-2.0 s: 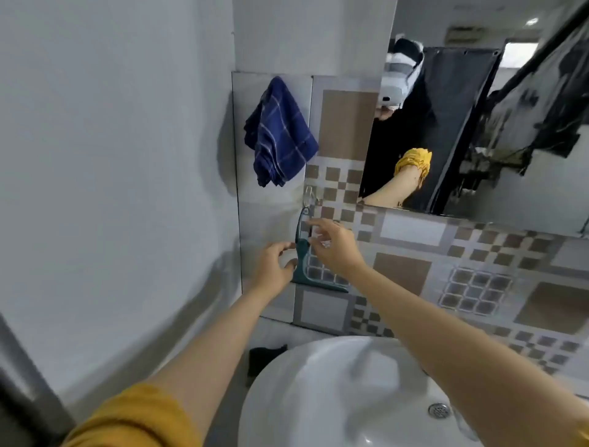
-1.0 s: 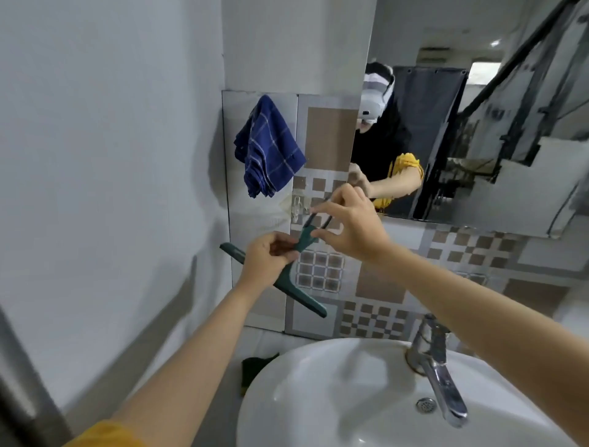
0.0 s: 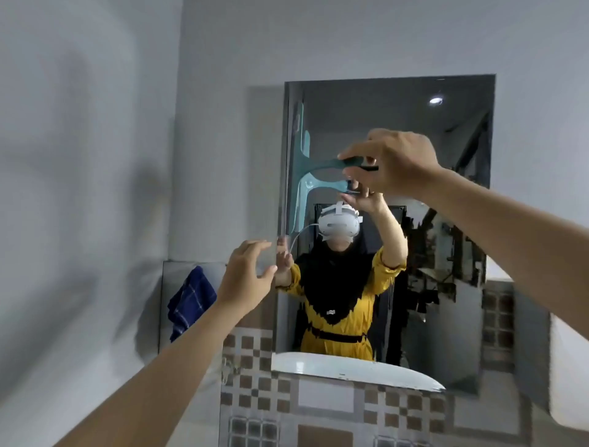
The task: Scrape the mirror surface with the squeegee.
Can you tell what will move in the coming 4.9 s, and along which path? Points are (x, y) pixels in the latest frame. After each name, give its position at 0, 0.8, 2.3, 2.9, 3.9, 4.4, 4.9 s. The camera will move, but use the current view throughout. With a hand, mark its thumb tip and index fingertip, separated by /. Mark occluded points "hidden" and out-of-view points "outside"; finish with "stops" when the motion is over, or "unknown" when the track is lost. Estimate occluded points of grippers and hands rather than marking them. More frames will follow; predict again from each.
teal squeegee: (318, 165) (323, 124) (475, 150) (430, 181) (320, 192) (307, 204) (329, 208)
left hand: (274, 267)/(268, 243) (272, 274)/(276, 245) (275, 269)/(276, 240) (273, 300)/(277, 258) (277, 288)/(268, 252) (277, 293)/(275, 255) (278, 306)/(275, 266)
right hand: (345, 167)/(339, 155) (348, 122)/(345, 113) (487, 169)/(491, 167) (428, 198)/(435, 200) (307, 209)/(317, 206) (310, 234)/(319, 229) (350, 234)/(354, 218)

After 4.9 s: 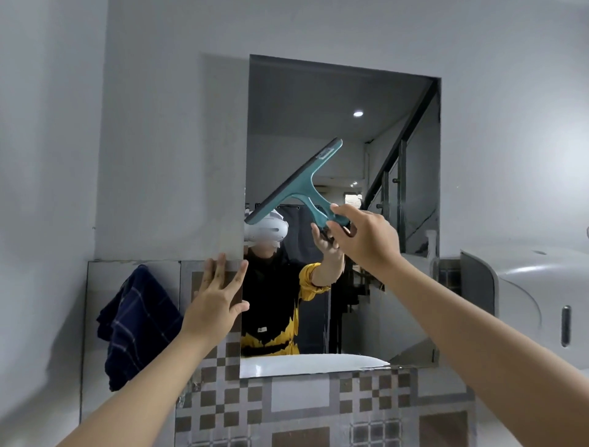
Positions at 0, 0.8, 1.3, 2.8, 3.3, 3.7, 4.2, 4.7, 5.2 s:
teal squeegee: (308, 192) (406, 207) (412, 226) (294, 249) (305, 252) (327, 252) (375, 259) (417, 276) (403, 287)
left hand: (247, 306)/(243, 261) (245, 304)/(240, 260) (245, 303)/(240, 259) (245, 345)/(241, 281) (245, 339)/(241, 281) (245, 337)/(240, 280) (245, 339)/(241, 281) (243, 341)/(241, 282) (246, 337)/(240, 280)
right hand: (330, 220)/(332, 204) (435, 233)/(436, 223) (424, 257)/(428, 251) (267, 272)/(281, 274) (303, 293)/(312, 284) (343, 286)/(349, 270) (399, 291)/(401, 274) (430, 311)/(435, 305) (400, 307)/(406, 310)

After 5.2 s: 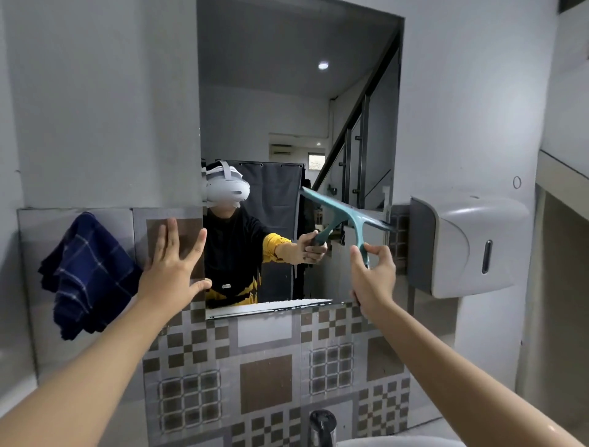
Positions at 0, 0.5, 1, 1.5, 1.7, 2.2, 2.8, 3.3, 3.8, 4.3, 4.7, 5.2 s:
teal squeegee: (359, 228) (305, 230) (261, 228) (259, 239) (267, 233) (292, 234) (360, 249) (367, 267) (361, 285) (354, 288) (340, 294) (285, 302)
left hand: (210, 283)/(201, 228) (209, 309)/(203, 248) (203, 309)/(201, 252) (207, 306)/(202, 256) (211, 316)/(202, 265) (210, 318)/(202, 265) (207, 325)/(204, 268) (206, 324)/(203, 269) (207, 320)/(203, 268) stops
right hand: (355, 245)/(361, 248) (287, 236)/(293, 244) (233, 244)/(247, 250) (250, 275)/(262, 270) (269, 275)/(279, 261) (313, 266)/(316, 249) (377, 277)/(379, 263) (375, 298)/(380, 293) (361, 308)/(366, 309) (350, 308)/(354, 310) (330, 307)/(333, 311) (269, 312)/(274, 318)

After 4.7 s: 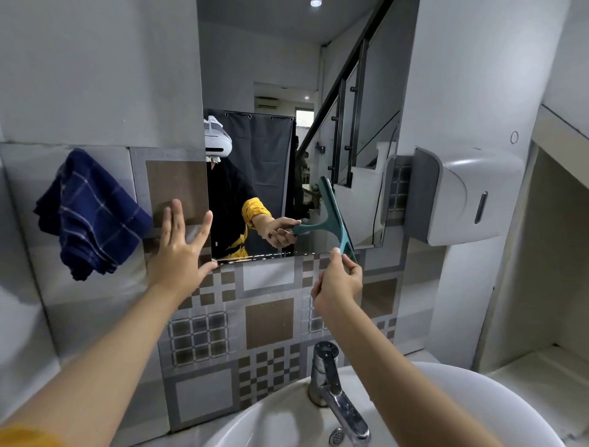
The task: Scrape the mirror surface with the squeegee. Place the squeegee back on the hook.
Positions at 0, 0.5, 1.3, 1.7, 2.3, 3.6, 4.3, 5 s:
teal squeegee: (344, 240) (294, 246) (248, 258) (245, 276) (253, 287) (241, 340) (175, 354) (155, 377)
left hand: (214, 265)/(206, 212) (216, 263)/(208, 212) (183, 274)/(180, 222) (171, 280)/(167, 227) (171, 278)/(167, 229) (250, 346)/(266, 342) (177, 352)/(184, 317) (151, 374)/(151, 349)
right hand: (336, 251)/(337, 256) (278, 255)/(282, 261) (226, 279)/(231, 284) (227, 304)/(233, 307) (243, 315)/(249, 317) (293, 360)/(288, 332) (203, 289)/(213, 261) (160, 319)/(164, 291)

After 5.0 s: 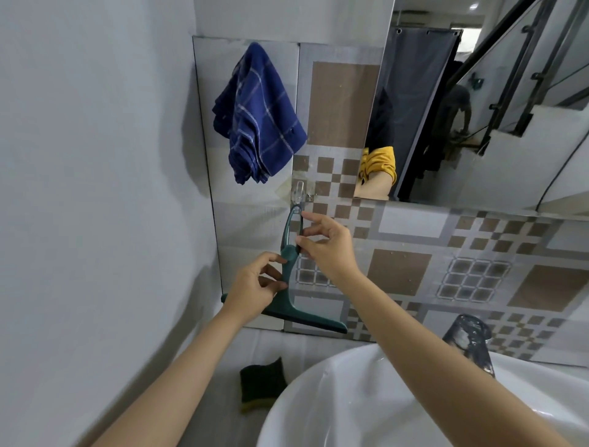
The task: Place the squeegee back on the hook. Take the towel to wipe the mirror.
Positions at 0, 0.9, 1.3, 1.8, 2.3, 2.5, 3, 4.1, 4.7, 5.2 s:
teal squeegee: (283, 286) (293, 267) (293, 267) (293, 267) (293, 267) (293, 267) (293, 267) hidden hidden hidden
blue plaid towel: (257, 115) (260, 126) (255, 103) (275, 92) (396, 109) (463, 122) outside outside outside outside
left hand: (286, 283)/(288, 262) (251, 50)/(252, 42) (246, 29)/outside outside outside outside outside (496, 1)/outside (428, 62)/outside (440, 49)/outside
right hand: (298, 238)/(303, 212) (275, 85)/(270, 67) (264, 44)/(256, 15) (322, 34)/(336, 56) (517, 12)/(522, 55) outside outside outside outside outside

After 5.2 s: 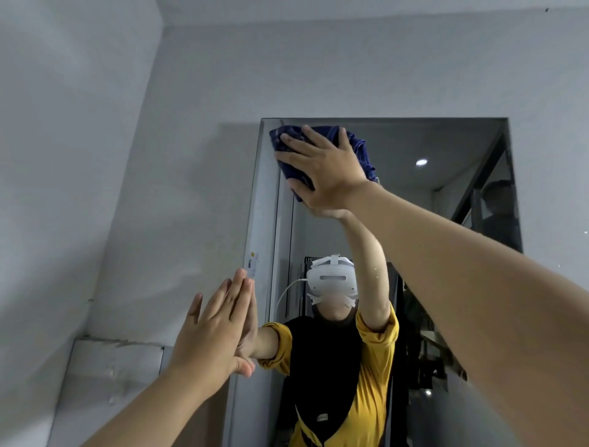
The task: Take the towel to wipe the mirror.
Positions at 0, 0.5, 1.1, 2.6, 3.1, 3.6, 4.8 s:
blue plaid towel: (322, 161) (454, 146) (431, 191) (496, 245) (317, 240) (312, 273) (347, 325)
left hand: (270, 367)/(249, 283) (259, 367)/(242, 288) (255, 400)/(243, 308) (244, 400)/(243, 309) (261, 382)/(242, 309) (244, 430)/(237, 349) outside/(235, 378)
right hand: (291, 177)/(277, 151) (409, 154)/(410, 123) (388, 174)/(407, 148) (453, 228)/(472, 202) (276, 236)/(284, 205) (275, 294)/(265, 264) (304, 319)/(315, 287)

